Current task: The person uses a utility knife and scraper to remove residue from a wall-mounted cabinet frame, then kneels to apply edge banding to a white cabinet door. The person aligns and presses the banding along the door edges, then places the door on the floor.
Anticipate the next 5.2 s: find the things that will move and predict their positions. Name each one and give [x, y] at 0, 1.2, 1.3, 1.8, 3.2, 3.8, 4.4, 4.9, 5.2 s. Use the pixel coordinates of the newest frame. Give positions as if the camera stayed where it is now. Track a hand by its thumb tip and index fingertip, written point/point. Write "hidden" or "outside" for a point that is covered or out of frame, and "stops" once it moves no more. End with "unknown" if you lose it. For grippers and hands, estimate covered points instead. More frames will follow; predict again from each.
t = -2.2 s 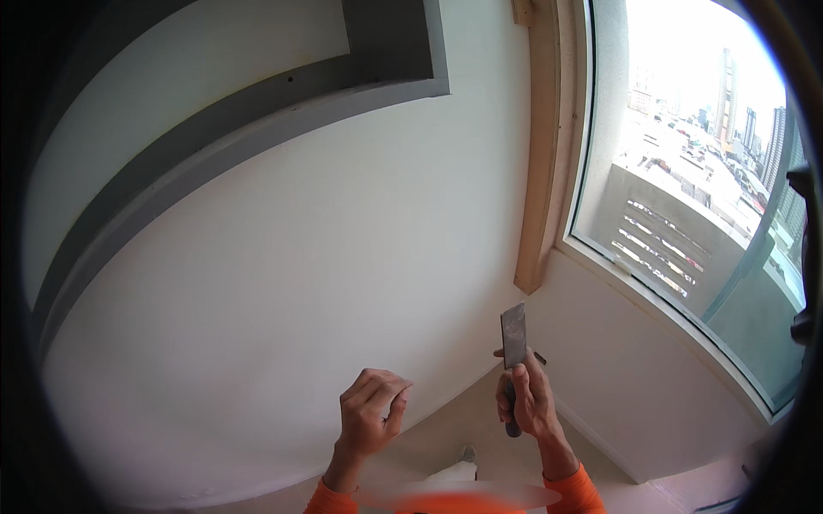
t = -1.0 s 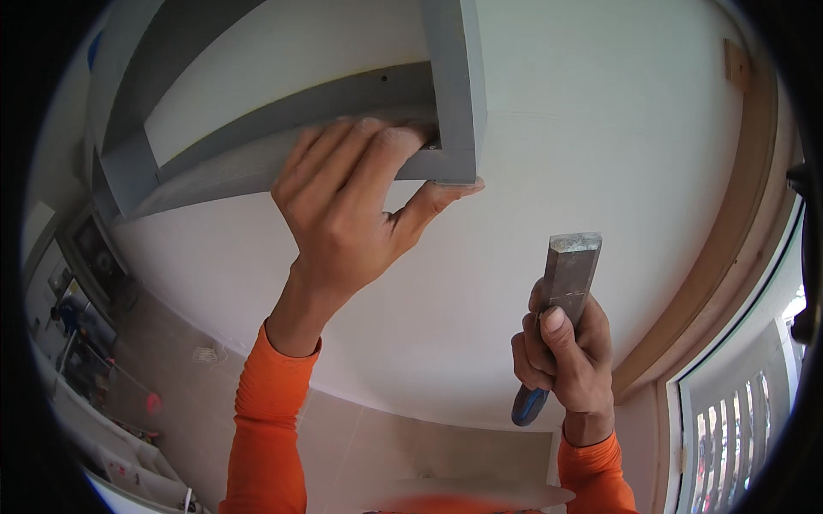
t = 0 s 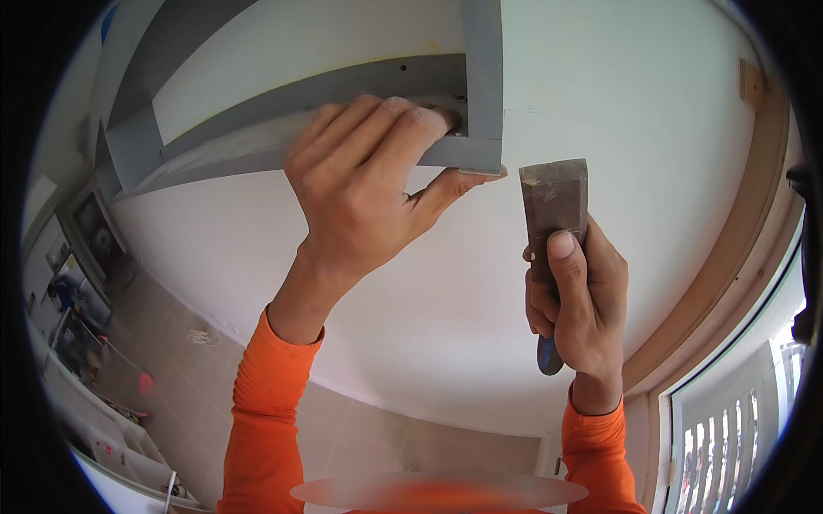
wide chisel with blue and black handle: [554, 257] [452, 275] [450, 270] [438, 238] [456, 223] [467, 215] [473, 215] [477, 205] [475, 200]
left hand: [487, 171]/[432, 135] [379, 169]/[409, 118] [383, 171]/[408, 119] [449, 173]/[432, 126] [439, 168]/[415, 55] [400, 142]/[462, 138] [398, 127]/[461, 131] [391, 121]/[452, 123] [390, 121]/[450, 121]
right hand: [563, 224]/[532, 249] [458, 239]/[439, 280] [453, 231]/[435, 273] [444, 205]/[420, 235] [454, 185]/[444, 245] [465, 198]/[465, 258] [431, 208]/[508, 228] [440, 206]/[519, 211] [433, 200]/[512, 212]

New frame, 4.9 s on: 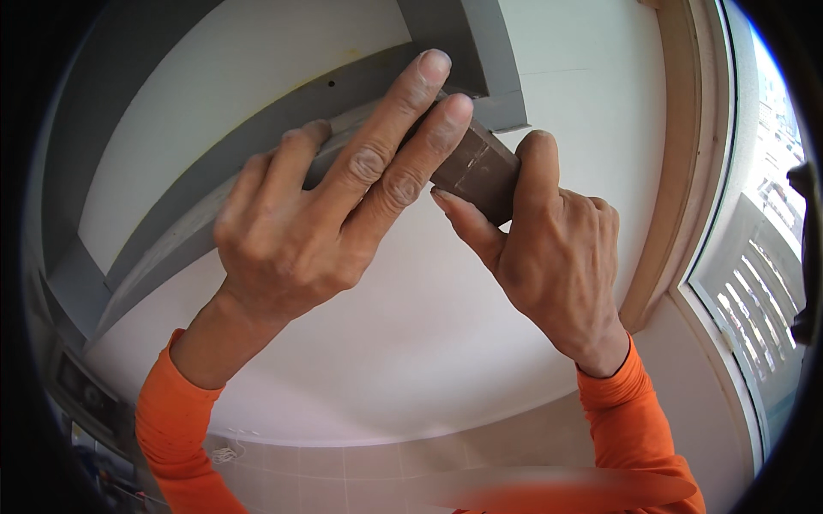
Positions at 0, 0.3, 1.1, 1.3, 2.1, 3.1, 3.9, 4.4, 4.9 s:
wide chisel with blue and black handle: [491, 180] [488, 175] [498, 199] [501, 188] [517, 188] [515, 165] [507, 171] [524, 136] [479, 411]
left hand: [365, 126]/[447, 99] [362, 127]/[445, 98] [381, 163]/[450, 140] [378, 152]/[449, 130] [402, 167]/[469, 142] [370, 142]/[448, 119] [389, 158]/[456, 126] [405, 158]/[450, 87] [453, 210]/[382, 106]
right hand: [443, 201]/[523, 172] [436, 198]/[518, 176] [444, 213]/[527, 209] [451, 210]/[533, 188] [466, 209]/[546, 188] [468, 192]/[546, 162] [465, 193]/[542, 168] [486, 182]/[561, 137] [461, 433]/[488, 402]

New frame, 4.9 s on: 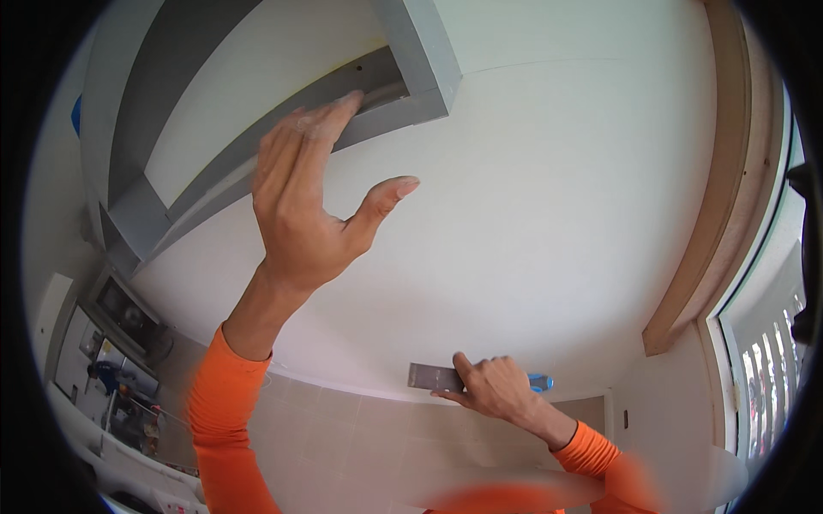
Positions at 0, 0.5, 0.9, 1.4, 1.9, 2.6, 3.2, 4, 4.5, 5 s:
wide chisel with blue and black handle: [463, 380] [544, 466] [543, 464] [526, 477] [508, 500] [324, 434] [261, 410] [212, 376] [153, 311] [140, 287]
left hand: [411, 183]/[351, 104] [438, 100]/[387, 122] [430, 137]/[361, 127] [353, 82]/[333, 47] outside [267, 488]/[273, 487] [245, 478]/[252, 478] [195, 401]/[199, 405] [152, 321]/[158, 317] [140, 294]/[145, 297]
right hand: [439, 394]/[475, 375] [538, 473]/[546, 467] [540, 470]/[547, 468] [515, 483]/[528, 482] [491, 501]/[505, 505] [317, 441]/[329, 441] [255, 412]/[265, 415] [207, 374]/[213, 379] [148, 308]/[152, 311] [134, 284]/[136, 285]

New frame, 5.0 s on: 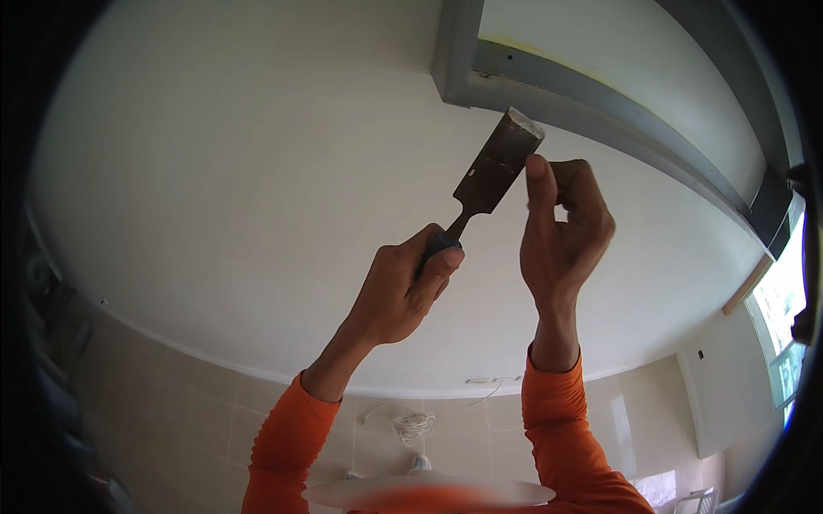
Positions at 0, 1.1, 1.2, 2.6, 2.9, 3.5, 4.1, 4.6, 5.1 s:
wide chisel with blue and black handle: [477, 195] [458, 174] [456, 174] [448, 167] [453, 171] [422, 171] [505, 171] [476, 169] [473, 131]
left hand: [461, 246]/[440, 272] [430, 220]/[405, 250] [428, 222]/[402, 252] [415, 215]/[383, 243] [421, 221]/[391, 240] [389, 220]/[352, 237] [478, 219]/[438, 231] [439, 216]/[401, 233] [431, 162]/[369, 199]
right hand: [522, 161]/[538, 178] [507, 114]/[524, 101] [508, 114]/[525, 101] [528, 90]/[523, 51] [537, 90]/[536, 72] [535, 95]/[523, 88] [598, 109]/[588, 114] [570, 112]/[562, 120] [569, 99]/[563, 97]

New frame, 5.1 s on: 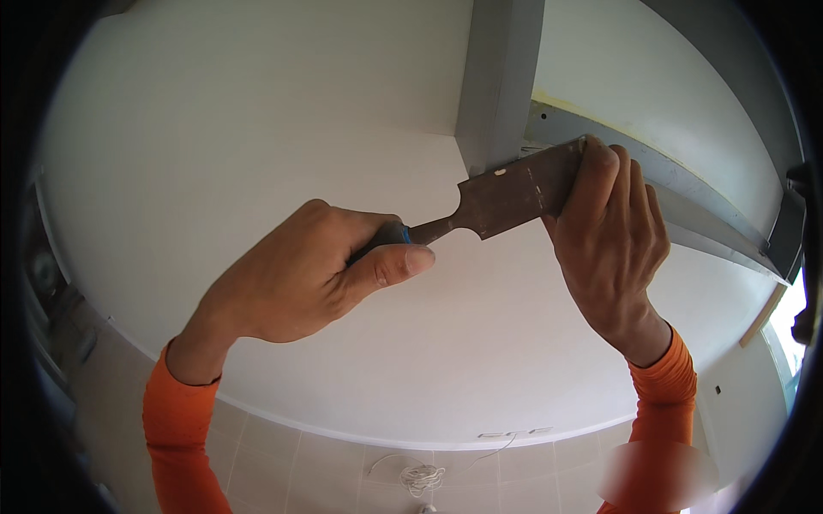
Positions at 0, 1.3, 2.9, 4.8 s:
wide chisel with blue and black handle: [484, 208] [514, 242] [294, 503] outside
left hand: [431, 250]/[362, 286] [479, 286]/[430, 316] outside outside
right hand: [596, 160]/[589, 159] [585, 172]/[604, 146] [344, 246]/[350, 261] [404, 368]/[404, 329]

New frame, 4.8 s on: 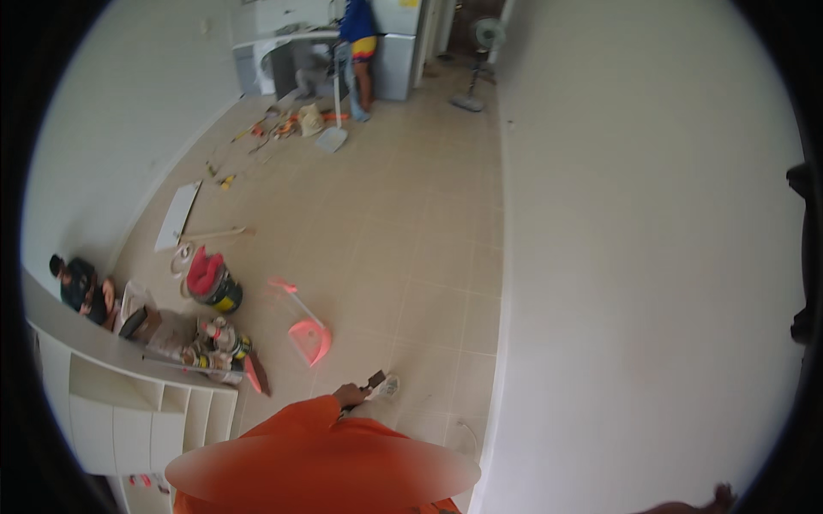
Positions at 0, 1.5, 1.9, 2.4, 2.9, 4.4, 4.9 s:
wide chisel with blue and black handle: [365, 388] [273, 199] [242, 160] [223, 175] [221, 241] [201, 249] [201, 249]
left hand: [372, 390]/[357, 395] [278, 198]/[286, 210] [246, 156]/[250, 165] [226, 174]/[228, 179] [223, 240]/[225, 245] [171, 256]/[172, 263] [167, 258]/[170, 266]

